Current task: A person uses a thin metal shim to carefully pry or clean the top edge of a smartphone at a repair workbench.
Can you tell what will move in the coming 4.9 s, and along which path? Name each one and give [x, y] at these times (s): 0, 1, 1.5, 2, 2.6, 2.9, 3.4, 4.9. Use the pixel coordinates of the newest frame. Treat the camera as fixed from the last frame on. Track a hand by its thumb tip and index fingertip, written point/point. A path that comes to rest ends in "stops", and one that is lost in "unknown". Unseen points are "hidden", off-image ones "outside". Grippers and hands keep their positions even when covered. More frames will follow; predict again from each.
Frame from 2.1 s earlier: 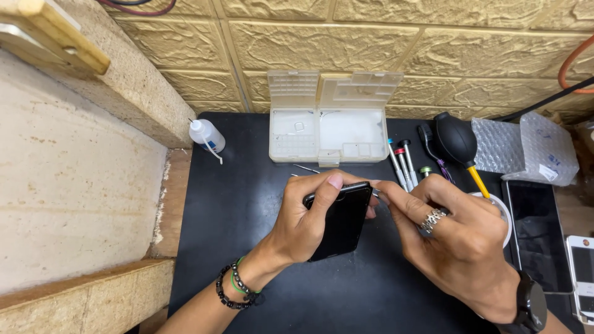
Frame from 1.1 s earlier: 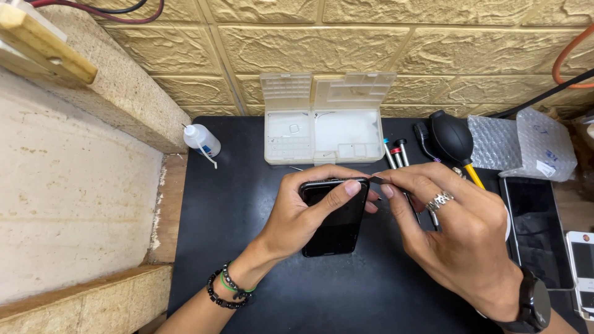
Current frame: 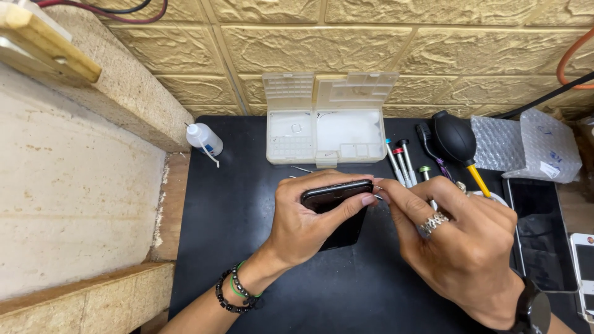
thin metal shim: [379, 188] [372, 189] [375, 185] [376, 187] [377, 187] [377, 186] [378, 184] [381, 207]
left hand: [372, 198]/[374, 182] [366, 195]/[365, 178] [365, 193]/[364, 179] [368, 195]/[367, 181] [369, 197]/[368, 180] [370, 197]/[367, 183] [371, 197]/[368, 182] [369, 218]/[369, 195]
right hand: [391, 185]/[381, 178] [380, 188]/[375, 182] [384, 184]/[383, 180] [381, 187]/[381, 182] [382, 188]/[382, 181] [385, 187]/[383, 180] [383, 184]/[383, 178] [389, 206]/[391, 207]

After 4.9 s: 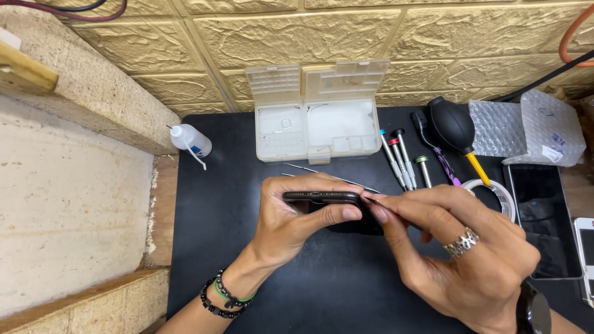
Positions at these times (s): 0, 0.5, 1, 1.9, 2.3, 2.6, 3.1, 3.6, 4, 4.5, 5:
black smartphone: [327, 200] [326, 204] [328, 201] [332, 204] [330, 203] [330, 204] [329, 203] [330, 205] [329, 206] [329, 207] [338, 214]
thin metal shim: [370, 202] [370, 203] [367, 185] [369, 185] [365, 186] [365, 186] [364, 185] [366, 185] [370, 183] [373, 188] [377, 197]
left hand: [359, 213]/[358, 189] [365, 205]/[361, 187] [355, 188]/[352, 171] [356, 190]/[355, 176] [354, 188]/[353, 174] [355, 189]/[354, 175] [352, 188]/[352, 174] [355, 191]/[354, 177] [357, 194]/[354, 180] [362, 201]/[360, 186] [372, 210]/[367, 194]
right hand: [379, 200]/[381, 202] [376, 199]/[379, 205] [376, 190]/[374, 184] [375, 189]/[375, 183] [373, 192]/[372, 184] [375, 193]/[372, 184] [373, 191]/[368, 183] [372, 192]/[372, 184] [375, 185]/[370, 180] [378, 189]/[372, 184] [397, 209]/[377, 187]

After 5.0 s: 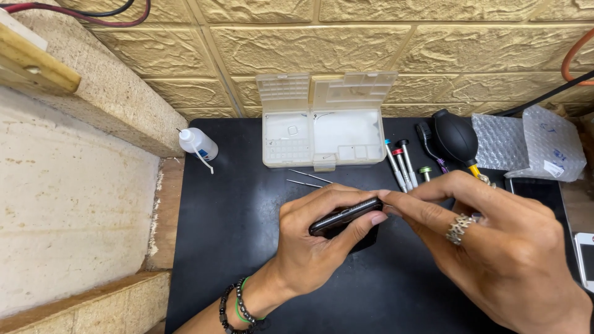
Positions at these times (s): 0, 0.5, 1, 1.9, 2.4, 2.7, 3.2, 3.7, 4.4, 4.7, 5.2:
black smartphone: [347, 219] [362, 230] [362, 224] [370, 233] [368, 230] [369, 227] [366, 223] [362, 221] [361, 223] [362, 223] [358, 217]
thin metal shim: [386, 204] [393, 217] [395, 218] [400, 228] [409, 215] [403, 224] [405, 224] [402, 209] [397, 215] [397, 214] [390, 204]
left hand: [381, 216]/[376, 200] [355, 215]/[382, 222] [357, 213]/[384, 217] [366, 223]/[383, 228] [361, 221]/[383, 227] [365, 219]/[379, 229] [361, 212]/[380, 219] [357, 210]/[379, 217] [358, 213]/[380, 216] [360, 215]/[381, 221] [353, 207]/[372, 214]
right hand: [405, 216]/[387, 194] [403, 217]/[392, 203] [397, 216]/[396, 205] [418, 236]/[396, 225] [408, 230]/[388, 208] [410, 231]/[403, 215] [402, 236]/[390, 226] [406, 217]/[400, 201] [404, 218]/[395, 203] [407, 219]/[394, 203] [396, 207]/[386, 197]

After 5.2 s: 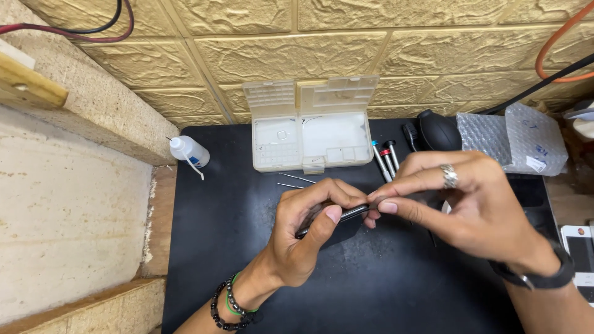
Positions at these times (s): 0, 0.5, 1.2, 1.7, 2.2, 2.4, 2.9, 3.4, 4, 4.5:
right hand: [380, 207]/[371, 198] [391, 213]/[373, 201] [389, 205]/[380, 194] [388, 212]/[384, 197] [389, 213]/[383, 198] [383, 217]/[374, 205] [393, 211]/[382, 201] [387, 213]/[384, 205] [387, 210]/[381, 209] [394, 213]/[377, 202]

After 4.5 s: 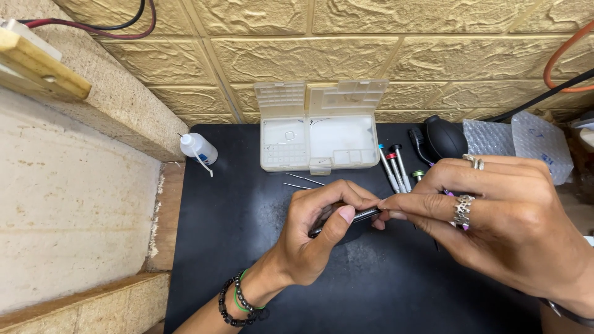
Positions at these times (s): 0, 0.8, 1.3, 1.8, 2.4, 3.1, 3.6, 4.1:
left hand: [352, 208]/[373, 215] [351, 204]/[370, 212] [349, 205]/[368, 215] [349, 204]/[368, 214] [350, 205]/[371, 213] [348, 214]/[368, 213] [352, 214]/[372, 210] [349, 221]/[380, 204]
right hand: [402, 214]/[385, 203] [397, 214]/[384, 205] [386, 206]/[372, 205] [391, 209]/[391, 199] [392, 214]/[388, 203] [397, 208]/[391, 198] [391, 214]/[382, 204] [388, 211]/[379, 198]

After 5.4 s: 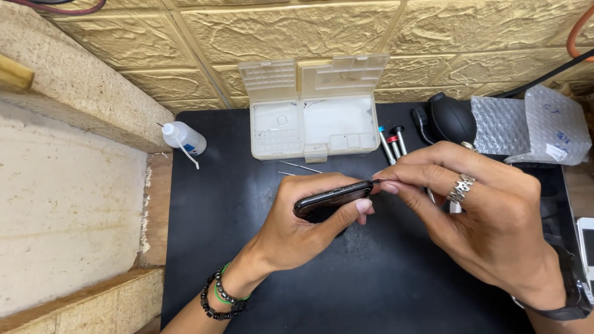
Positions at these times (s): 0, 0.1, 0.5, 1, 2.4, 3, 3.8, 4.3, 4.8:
black smartphone: [333, 199] [334, 200] [334, 202] [334, 202] [331, 207] [335, 212] [334, 215] [332, 216] [336, 210]
thin metal shim: [379, 181] [379, 182] [380, 186] [378, 185] [375, 195] [378, 199] [370, 207] [370, 206] [375, 199]
left hand: [370, 201]/[375, 200] [371, 202]/[375, 201] [372, 204]/[372, 210] [371, 205]/[376, 201] [370, 211]/[371, 204] [374, 214]/[374, 208] [374, 217]/[379, 200] [370, 222]/[378, 205] [327, 201]/[373, 203]
right hand: [385, 186]/[382, 173] [385, 188]/[382, 174] [389, 197]/[380, 175] [381, 190]/[382, 182] [387, 196]/[371, 185] [390, 201]/[380, 190] [409, 207]/[375, 195] [401, 208]/[372, 199] [387, 207]/[375, 190]

